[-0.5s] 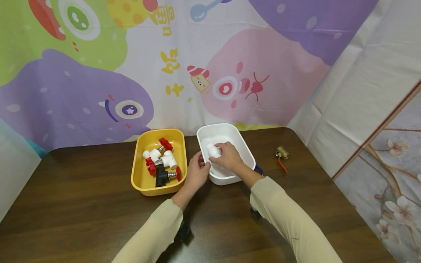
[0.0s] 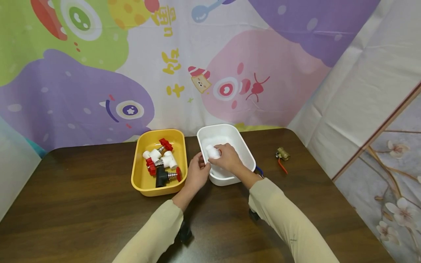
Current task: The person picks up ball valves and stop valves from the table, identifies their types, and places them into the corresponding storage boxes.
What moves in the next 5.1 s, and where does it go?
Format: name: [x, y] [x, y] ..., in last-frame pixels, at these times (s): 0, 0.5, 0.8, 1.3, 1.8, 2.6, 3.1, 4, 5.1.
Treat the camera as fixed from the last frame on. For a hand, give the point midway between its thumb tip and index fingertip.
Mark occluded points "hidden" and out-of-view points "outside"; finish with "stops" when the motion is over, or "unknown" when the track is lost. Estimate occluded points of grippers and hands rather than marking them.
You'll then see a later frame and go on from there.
white plastic ball valve with orange handle: [214, 153] [213, 154] [213, 155] [213, 156] [212, 157] [213, 158] [213, 157] [217, 161] [217, 161]
right hand: [210, 153] [210, 154] [210, 155] [210, 156] [210, 157] [210, 158] [209, 155] [217, 147] [231, 141]

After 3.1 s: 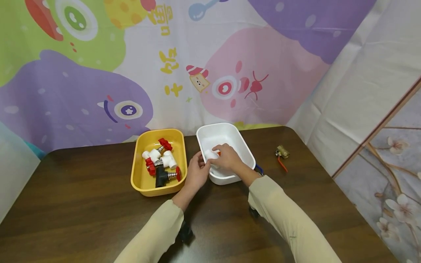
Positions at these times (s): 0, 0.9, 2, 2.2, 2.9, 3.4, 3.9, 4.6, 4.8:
right hand: [209, 154] [216, 146] [231, 140] [235, 141] [248, 146] [252, 153] [252, 159] [250, 165] [250, 166]

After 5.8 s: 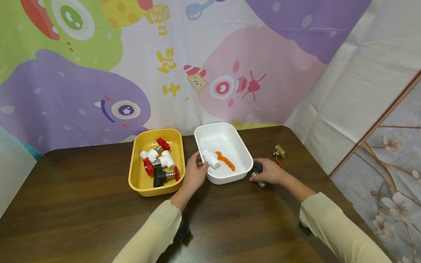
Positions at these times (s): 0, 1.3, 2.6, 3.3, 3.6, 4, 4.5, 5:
steel ball valve with blue handle: [259, 175] [264, 163] [253, 146] [238, 142] [233, 143] [232, 145] [228, 146] [227, 146]
right hand: [247, 168] [256, 157] [244, 142] [230, 138] [226, 140] [225, 142] [222, 142] [221, 143]

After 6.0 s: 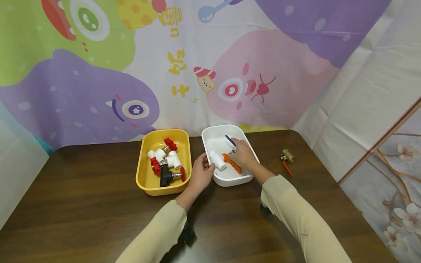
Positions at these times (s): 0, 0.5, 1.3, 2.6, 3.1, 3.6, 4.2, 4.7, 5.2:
right hand: [228, 146] [228, 146] [229, 145] [229, 151] [230, 152] [228, 146] [231, 139] [237, 137] [243, 136]

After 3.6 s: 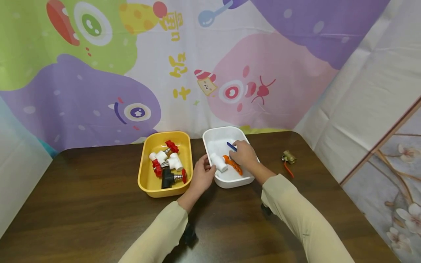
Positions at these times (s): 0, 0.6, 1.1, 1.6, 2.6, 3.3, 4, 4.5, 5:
right hand: [229, 148] [232, 141] [238, 139] [244, 138] [254, 139] [262, 142] [272, 144] [279, 146] [282, 150]

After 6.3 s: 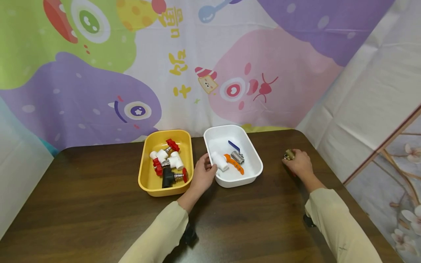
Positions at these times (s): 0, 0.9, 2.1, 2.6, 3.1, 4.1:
brass ball valve with red-orange handle: [289, 156] [289, 155] [285, 151] [283, 146] [279, 143] [267, 141]
right hand: [283, 154] [284, 153] [279, 149] [276, 144] [272, 141] [259, 139]

